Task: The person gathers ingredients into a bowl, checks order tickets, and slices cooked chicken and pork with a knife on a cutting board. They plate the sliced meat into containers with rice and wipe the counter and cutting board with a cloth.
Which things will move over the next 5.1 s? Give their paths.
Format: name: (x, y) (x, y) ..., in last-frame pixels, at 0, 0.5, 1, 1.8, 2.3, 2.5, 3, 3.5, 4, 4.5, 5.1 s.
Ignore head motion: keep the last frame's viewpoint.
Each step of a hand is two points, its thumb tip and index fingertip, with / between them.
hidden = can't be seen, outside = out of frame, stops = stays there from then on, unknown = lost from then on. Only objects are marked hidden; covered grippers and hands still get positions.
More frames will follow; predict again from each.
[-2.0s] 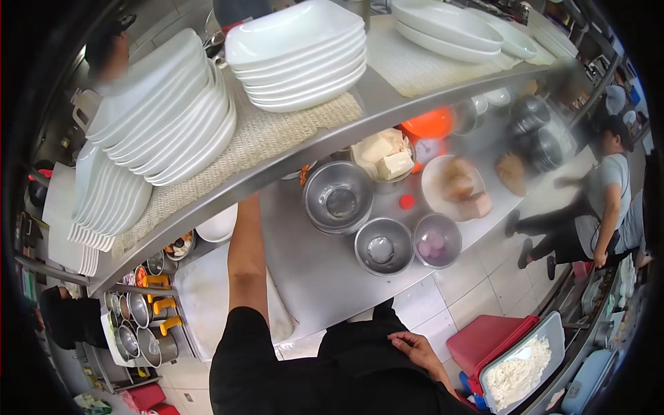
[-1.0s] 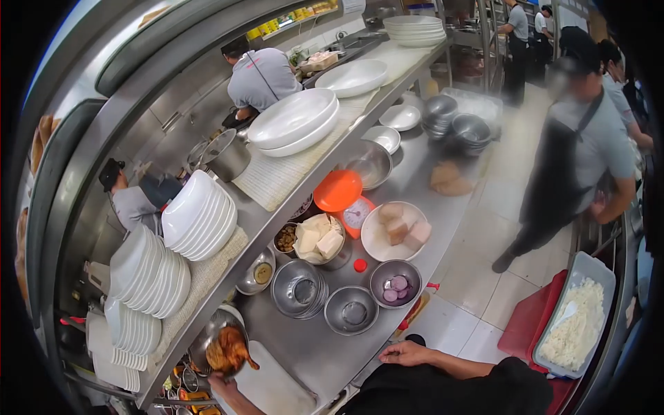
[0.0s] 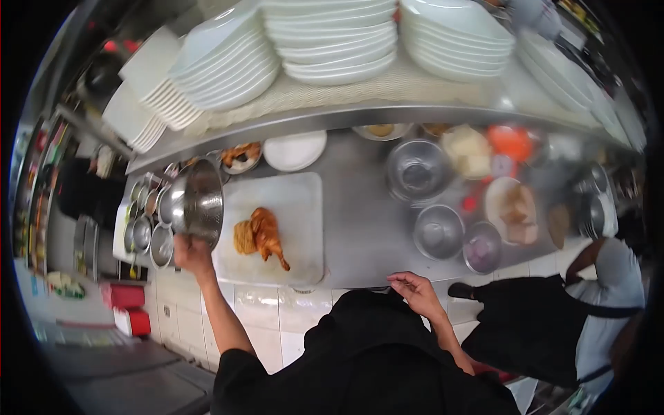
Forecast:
large steel mixing bowl: (197, 202) (361, 129) (382, 124) stops
left hand: (189, 237)/(191, 239) (329, 134)/(330, 133) (335, 135)/(335, 142) (482, 250)/(484, 247) (511, 263)/(507, 257) (510, 264)/(504, 256) (560, 225)/(557, 214) unknown
right hand: (394, 284)/(389, 279) (450, 261)/(454, 250) (606, 216)/(615, 205) unknown

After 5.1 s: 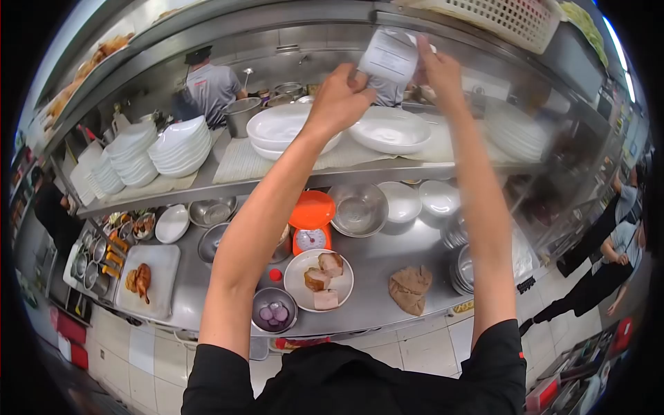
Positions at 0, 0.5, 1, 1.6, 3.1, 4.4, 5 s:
long knife with yellow handle: hidden hidden hidden hidden hidden (82, 263) (116, 303)
left hand: (373, 92)/(352, 67) (343, 117)/(328, 89) (226, 176)/(223, 151) (106, 191)/(103, 184) (175, 257)/(165, 260) (72, 262)/(73, 261) (101, 318)/(106, 320)
right hand: (420, 36)/(414, 61) (420, 37)/(412, 58) (409, 54)/(414, 65) (340, 93)/(362, 85) (155, 149)/(162, 143) (158, 301)/(162, 301) (160, 303)/(159, 284)

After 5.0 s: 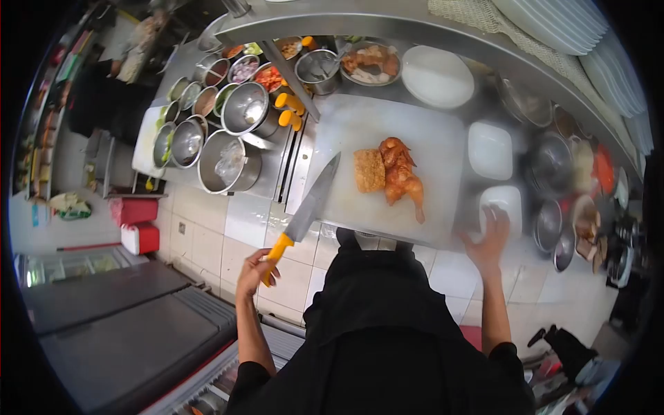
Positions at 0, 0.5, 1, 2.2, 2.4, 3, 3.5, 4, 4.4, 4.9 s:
roast half chicken with leg: (400, 174) (399, 169) (395, 155) (409, 166) (409, 166) (409, 166) (388, 176) (393, 172) stops
golden fried pork block: (368, 170) (368, 170) (368, 170) (351, 150) (341, 128) stops
long knife with yellow handle: (304, 215) (304, 201) (295, 207) (282, 197) (287, 195) (303, 193) (342, 210) (351, 215) (357, 212) (358, 211)
left hand: (275, 257)/(276, 253) (287, 237)/(284, 248) (281, 238)/(281, 253) (270, 233)/(281, 245) (273, 230)/(283, 244) (281, 231)/(291, 244) (313, 243)/(310, 260) (331, 231)/(322, 249) (335, 225)/(333, 243) (336, 224)/(331, 239)
right hand: (465, 233)/(483, 208) (390, 199)/(416, 164) (393, 189)/(396, 164) (344, 172)/(354, 169) (336, 151)/(343, 150) (361, 209)/(368, 213) (402, 185)/(406, 170) (413, 192)/(417, 179) stops

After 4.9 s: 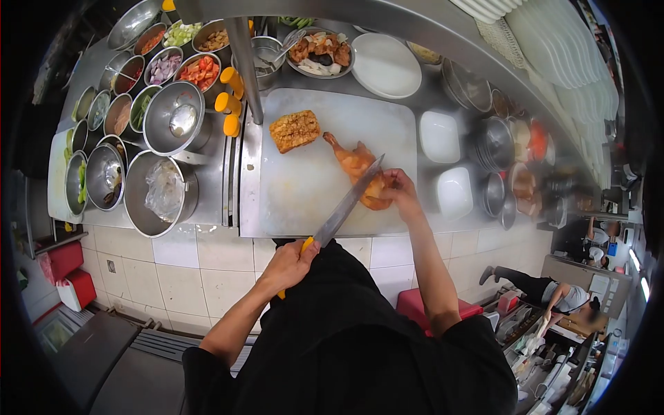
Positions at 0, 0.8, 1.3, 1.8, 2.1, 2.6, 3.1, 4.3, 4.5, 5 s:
roast half chicken with leg: (363, 173) (367, 173) (385, 167) (385, 167) (385, 167) (385, 167) (344, 182) (357, 189) (357, 189) (368, 187)
long knife with yellow handle: (334, 222) (337, 210) (360, 202) (356, 207) (355, 204) (303, 242) (286, 247) (335, 209) (339, 210) (345, 192)
roast chicken wing piece: hidden hidden hidden hidden (382, 202) (407, 183) (423, 185) stops
left hand: (318, 242)/(309, 256) (311, 231)/(288, 240) (339, 220)/(320, 220) (339, 223)/(321, 224) (338, 223)/(322, 223) (304, 255)/(286, 258) (281, 283)/(281, 297) (328, 232)/(314, 241) (332, 232)/(318, 241) (336, 221)/(321, 228)
right hand: (379, 192)/(383, 176) (371, 214)/(393, 188) (397, 212)/(419, 193) (425, 137)/(438, 111) (413, 135)/(428, 111) (395, 185)/(412, 167) (364, 202)/(369, 169) (350, 117)/(366, 76) (338, 124)/(342, 91) (360, 205)/(368, 163)

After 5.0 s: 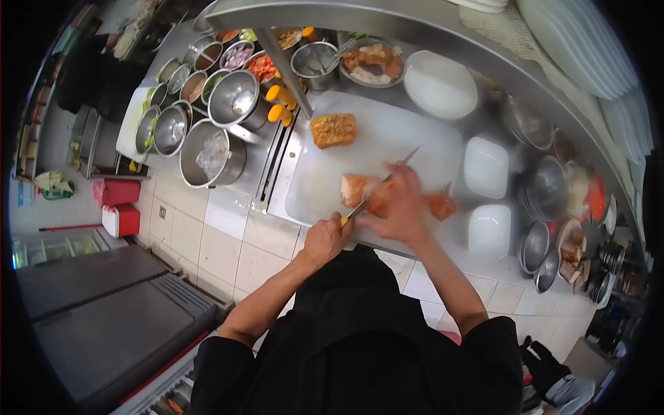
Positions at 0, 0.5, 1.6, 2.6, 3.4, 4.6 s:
roast half chicken with leg: (388, 197) (415, 162) (414, 167) stops
long knife with yellow handle: (367, 197) (310, 201) (327, 202) (301, 205) (329, 203) (287, 223)
roast chicken breast piece: (355, 190) (355, 190) (339, 186) (344, 185) (340, 190) (337, 195)
left hand: (350, 222)/(335, 225) (287, 229)/(275, 243) (309, 223)/(294, 232) (278, 235)/(275, 251) (309, 226)/(297, 237) (265, 236)/(263, 265)
right hand: (368, 208)/(380, 167) (384, 195)/(392, 173) (344, 186)/(357, 169) (330, 208)/(353, 177) (348, 198)/(361, 181) (318, 207)/(340, 167)

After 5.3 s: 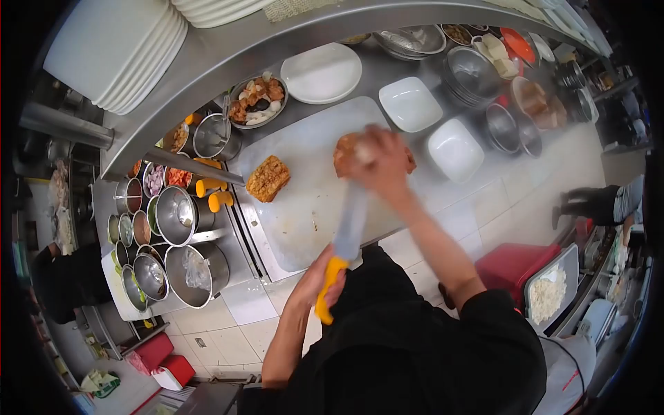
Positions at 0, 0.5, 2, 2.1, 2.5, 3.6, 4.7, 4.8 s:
long knife with yellow handle: (347, 239) (327, 203) (300, 267) (295, 268) (295, 277) (309, 240) (316, 246) (315, 243)
roast chicken wing piece: (408, 161) (408, 161) (397, 160) (399, 159) (327, 234) (315, 234) stops
roast chicken breast piece: (364, 154) (413, 107) stops
left hand: (330, 243)/(338, 278) (310, 226)/(315, 261) (302, 306)/(292, 319) (297, 308)/(292, 322) (300, 311)/(303, 327) (308, 284)/(313, 296) (319, 271)/(319, 288) (315, 269)/(317, 286)
right hand: (356, 158)/(361, 142) (399, 135)/(398, 127) (395, 167)/(401, 146) (400, 166)/(404, 146) (346, 235)/(327, 222) (334, 229)/(330, 219) (264, 218)/(247, 189) (269, 215)/(253, 191)

